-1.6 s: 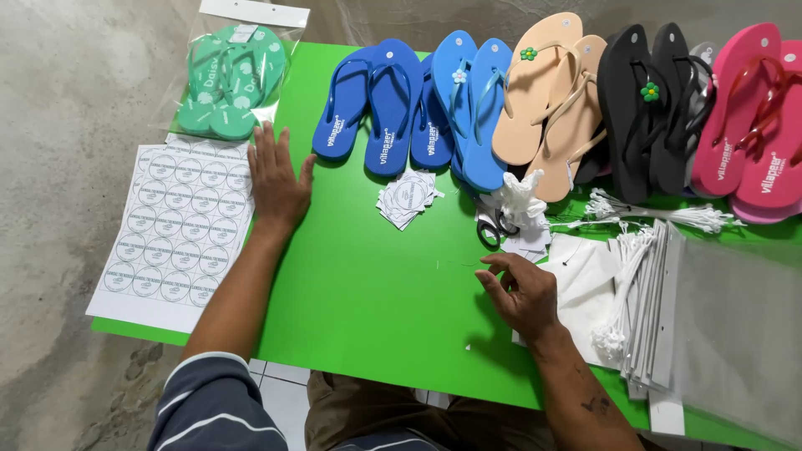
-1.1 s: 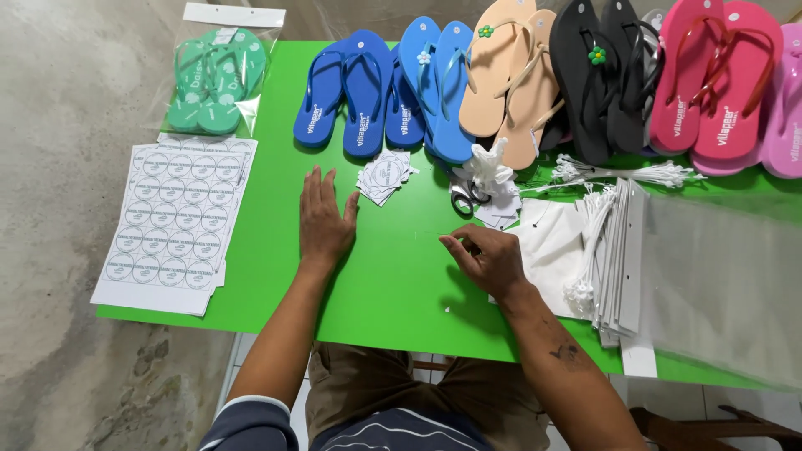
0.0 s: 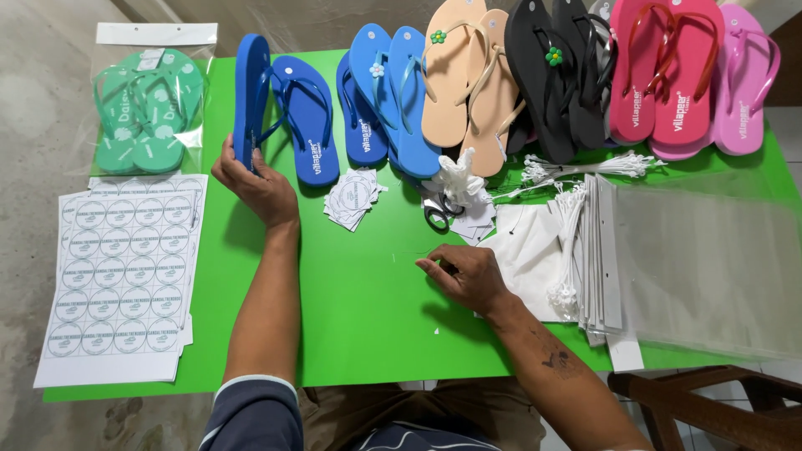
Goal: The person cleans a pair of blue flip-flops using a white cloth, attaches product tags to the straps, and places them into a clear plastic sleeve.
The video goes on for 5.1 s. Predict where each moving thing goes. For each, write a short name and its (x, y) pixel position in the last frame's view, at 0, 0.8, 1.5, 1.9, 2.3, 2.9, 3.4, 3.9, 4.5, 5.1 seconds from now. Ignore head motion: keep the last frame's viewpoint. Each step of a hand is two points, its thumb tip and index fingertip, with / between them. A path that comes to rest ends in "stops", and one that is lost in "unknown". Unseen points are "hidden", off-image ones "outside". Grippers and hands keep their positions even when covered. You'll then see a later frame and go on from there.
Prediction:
blue flip-flop: (252, 100) (442, 242) (388, 245) (369, 250) (381, 257) (406, 263) (413, 271) (418, 270) stops
crumpled white cloth: (457, 179) (457, 179) (457, 179) (454, 175) (495, 200) (488, 200) (422, 233) (424, 234) (434, 217) (470, 191)
left hand: (253, 151)/(230, 137) (417, 305)/(403, 285) (363, 218)/(391, 211) (349, 216)/(373, 215) (364, 214)/(395, 227) (394, 237)/(425, 238) (434, 286)/(433, 263) stops
right hand: (421, 258)/(427, 264) (452, 241)/(451, 220) (445, 212)/(466, 183) (460, 192)/(469, 190) (494, 180)/(491, 191) (496, 189)/(475, 189) (428, 248)/(430, 216) (426, 243)/(425, 222) (434, 222)/(439, 212) (463, 198)/(472, 191)

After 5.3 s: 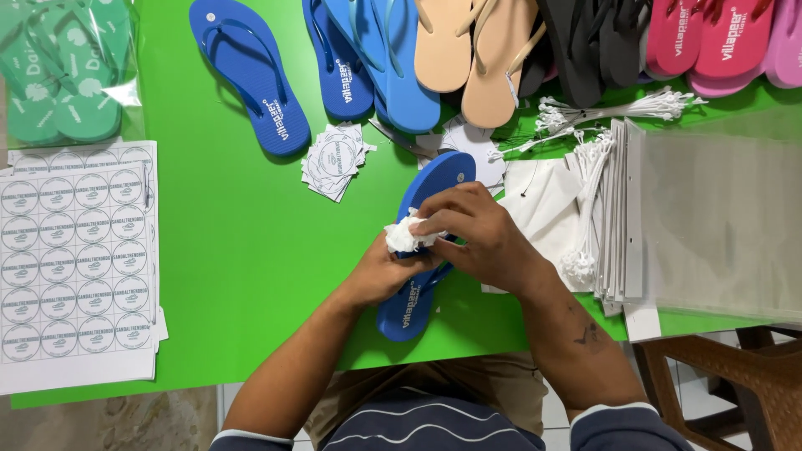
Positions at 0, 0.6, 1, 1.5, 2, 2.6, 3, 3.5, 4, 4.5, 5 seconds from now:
blue flip-flop: (417, 263) (425, 246) (422, 243) (397, 219) (397, 224) (408, 223) (397, 215) (376, 203) (386, 212) (381, 204) (346, 190)
crumpled white cloth: (409, 233) (455, 169) (462, 156) (447, 210) (402, 207) (470, 154) (468, 149) (390, 221) (397, 206) (390, 222) (378, 248)
left hand: (434, 260)/(439, 241) (442, 265)/(444, 239) (443, 257)/(441, 234) (387, 193)/(412, 208) (373, 199)/(407, 202) (394, 200)/(421, 216) (372, 202)/(410, 201) (353, 207)/(376, 180) (361, 190)/(392, 193) (356, 197)/(384, 196) (325, 204)/(352, 174)
right hand: (422, 233)/(418, 229) (455, 176)/(463, 164) (469, 162)/(463, 145) (453, 216)/(437, 200) (414, 211)/(413, 198) (468, 162)/(475, 143) (459, 167)/(471, 140) (394, 231)/(387, 213) (409, 222)/(398, 198) (391, 230)/(385, 203) (383, 253)/(371, 238)

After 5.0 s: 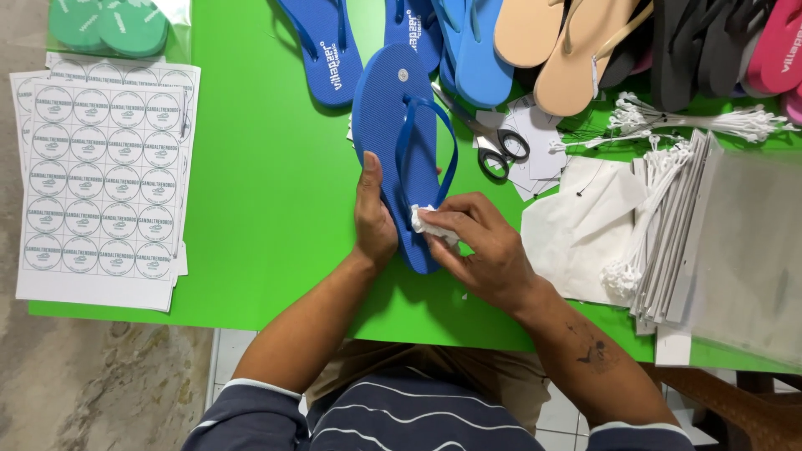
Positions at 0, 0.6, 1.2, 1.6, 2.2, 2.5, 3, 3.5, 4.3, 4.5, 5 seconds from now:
blue flip-flop: (399, 157) (378, 148) (344, 134) (359, 158) (367, 196) stops
blue flip-flop: (323, 36) (323, 36) (323, 36) (323, 36) (323, 36) (334, 15) outside (555, 155) (474, 177) (470, 177) (480, 175)
crumpled white cloth: (430, 223) (434, 224) (423, 262) (500, 188) (531, 169) (570, 165) (560, 179) (569, 192) (527, 207) (517, 210) (543, 192)
left hand: (380, 167)/(413, 139) (339, 159)/(370, 123) (297, 144)/(330, 101) (328, 129)/(332, 129) (314, 79)/(284, 82) (369, 52)/(280, 33) (379, 59)/(295, 16) (537, 228)/(487, 132) (474, 157)/(471, 119) (473, 151)/(469, 130) (485, 171)/(490, 127)
right hand: (431, 229)/(423, 212) (436, 227)/(431, 214) (423, 264)/(417, 255) (502, 185)/(499, 177) (533, 171)/(529, 161) (575, 156)/(561, 150) (532, 147)/(535, 147) (579, 140)/(562, 152) (508, 157)/(506, 173) (501, 154)/(502, 164) (507, 165)/(518, 171)

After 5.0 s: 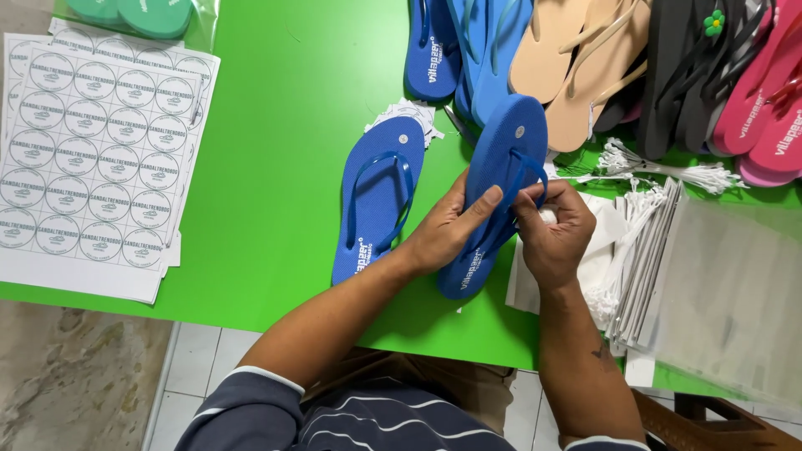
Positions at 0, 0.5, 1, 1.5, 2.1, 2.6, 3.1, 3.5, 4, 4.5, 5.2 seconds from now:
blue flip-flop: (496, 195) (490, 199) (497, 214) (498, 218) (497, 210) (499, 216) (500, 200) (495, 186) (474, 186) (454, 182) (449, 170)
crumpled white cloth: (546, 217) (570, 187) (595, 161) (534, 147) (578, 128) (535, 153) (555, 134) (559, 134) (501, 170) (482, 168) (488, 167)
left hand: (500, 192)/(505, 153) (508, 230)/(490, 148) (514, 247)/(513, 185) (516, 250)/(517, 190) (510, 240)/(507, 188) (517, 251)/(517, 194) (517, 244)/(514, 182) (509, 201)/(502, 167) (513, 220)/(494, 177) (475, 208)/(470, 176) (488, 201)/(486, 169)
right hand: (516, 189)/(524, 196) (556, 187)/(581, 169) (579, 156)/(594, 147) (524, 146)/(535, 125) (568, 126)/(582, 113) (539, 147)/(535, 138) (545, 135)/(557, 128) (545, 145)/(560, 131) (485, 185)/(502, 168) (482, 155)/(476, 139) (474, 165)/(483, 145)

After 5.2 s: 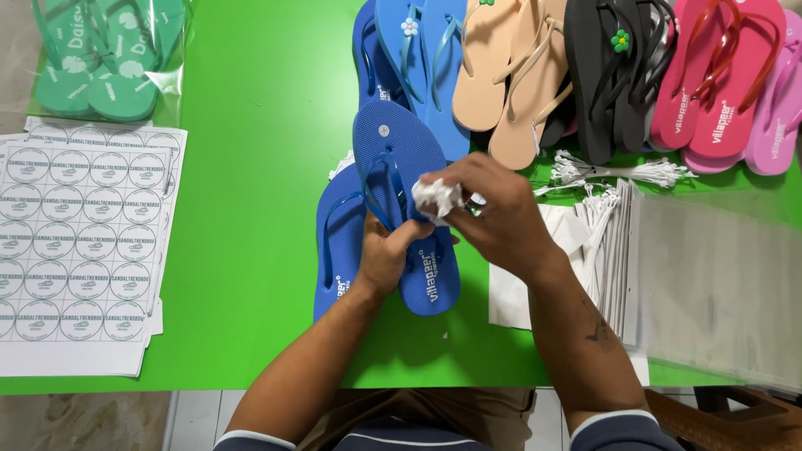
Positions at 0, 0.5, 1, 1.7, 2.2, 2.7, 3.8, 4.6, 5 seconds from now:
blue flip-flop: (340, 247) (340, 247) (340, 247) (340, 247) (340, 247) (340, 247) (340, 247) (355, 265) (361, 277)
blue flip-flop: (403, 205) (418, 213) (417, 214) (409, 211) (405, 205) (409, 204) (446, 334) (450, 301) (431, 279)
crumpled white cloth: (437, 198) (466, 170) (446, 180) (451, 206) (442, 230) (469, 276) (553, 239) stops
left hand: (447, 228)/(441, 199) (455, 251)/(452, 212) (449, 244)/(440, 189) (379, 196)/(428, 174) (385, 202)/(403, 170) (382, 217)/(393, 182) (432, 323)/(427, 295) (380, 324)/(323, 280) (393, 325)/(344, 289)
right hand: (424, 198)/(428, 179) (452, 165)/(455, 153) (434, 196)/(439, 145) (435, 226)/(443, 192) (432, 249)/(430, 223) (451, 296)/(458, 279) (470, 352)/(485, 310) (474, 311)/(491, 281) (455, 279)/(467, 259)

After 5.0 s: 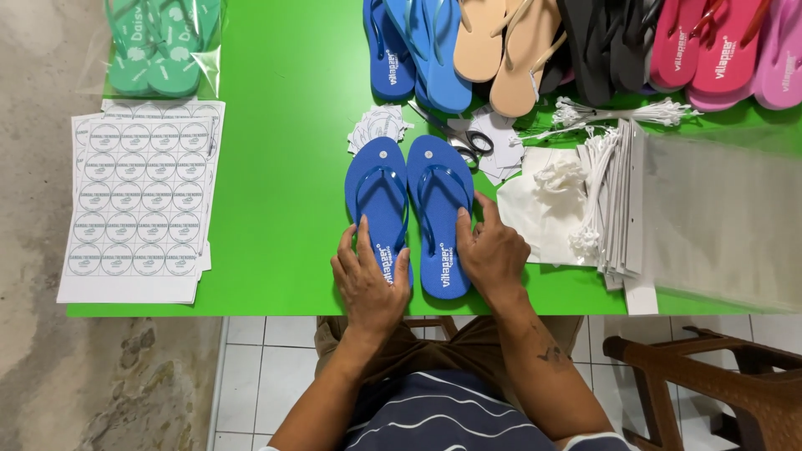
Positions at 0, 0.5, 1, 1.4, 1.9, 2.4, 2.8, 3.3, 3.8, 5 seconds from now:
thin plastic tag fastener: hidden hidden hidden hidden (548, 122) (531, 181) (454, 211) (433, 206) (426, 186) (408, 194)
left hand: (406, 251)/(363, 220) (414, 263)/(365, 221) (388, 269)/(353, 241) (385, 265)/(354, 241) (386, 265)/(355, 242) (383, 259)/(362, 236) (391, 214)/(383, 193) (410, 203)/(405, 196) (404, 199)/(400, 195) (403, 196)/(398, 183)
right hand: (462, 213)/(474, 198) (451, 230)/(484, 195) (540, 186)/(540, 188) (522, 133)/(537, 147) (554, 117)/(558, 127) (538, 177)/(541, 180) (467, 207)/(470, 207) (444, 202)/(448, 202) (435, 189)/(438, 188) (412, 201)/(411, 194)

